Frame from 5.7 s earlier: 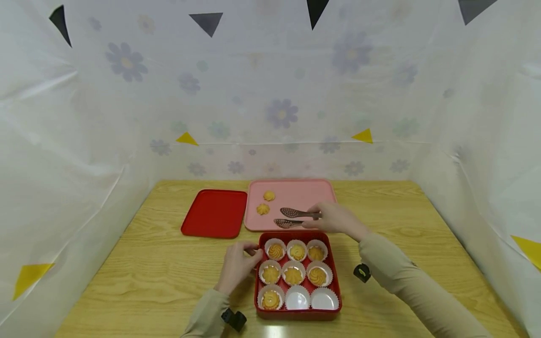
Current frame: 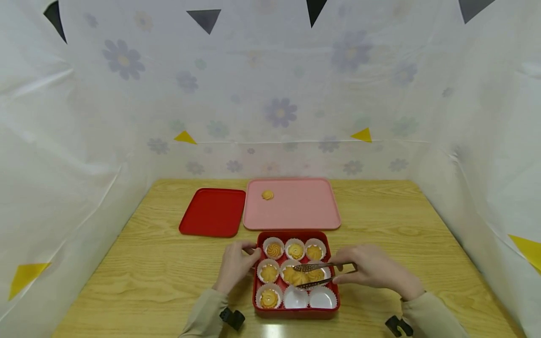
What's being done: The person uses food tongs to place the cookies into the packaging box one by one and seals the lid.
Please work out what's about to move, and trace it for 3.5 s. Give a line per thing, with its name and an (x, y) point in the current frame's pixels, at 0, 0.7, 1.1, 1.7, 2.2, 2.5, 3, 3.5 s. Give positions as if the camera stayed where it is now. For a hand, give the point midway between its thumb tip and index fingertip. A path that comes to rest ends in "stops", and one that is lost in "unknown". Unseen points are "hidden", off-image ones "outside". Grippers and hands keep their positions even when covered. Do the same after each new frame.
metal food tongs: (324, 273) (317, 281) (314, 284) (314, 284) (316, 276) (320, 258) (321, 232) (317, 216)
golden swirl cookie: (300, 278) (298, 288) (296, 295) (295, 297) stops
right hand: (333, 276) (326, 280) (321, 281) (323, 282) (326, 276) (328, 260) (327, 238) (323, 224)

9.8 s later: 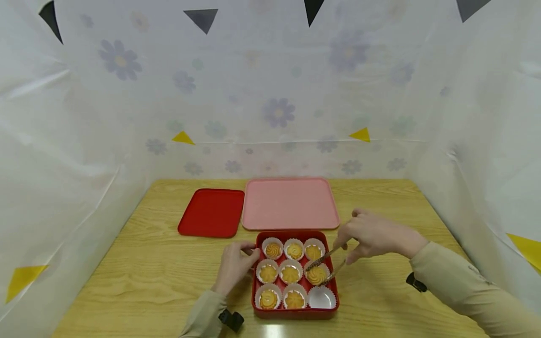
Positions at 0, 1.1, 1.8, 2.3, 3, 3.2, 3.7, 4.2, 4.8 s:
metal food tongs: hidden (332, 279) (331, 281) (324, 263) (329, 223) (332, 219) (345, 213) (362, 220) (366, 230)

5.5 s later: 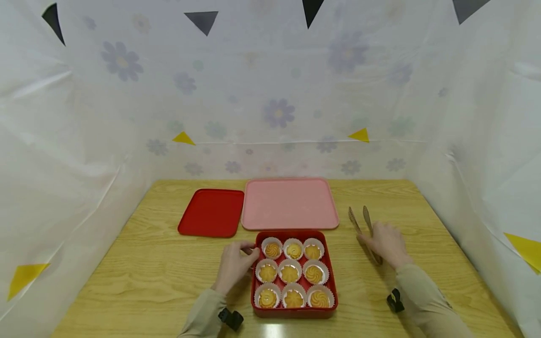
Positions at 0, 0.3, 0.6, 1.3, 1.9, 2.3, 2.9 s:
left hand: (261, 250) (260, 250) (260, 250) (261, 246) (213, 216) (187, 209) (185, 211)
right hand: (369, 239) (369, 240) (368, 240) (364, 224) (347, 225) (341, 229) (339, 231)

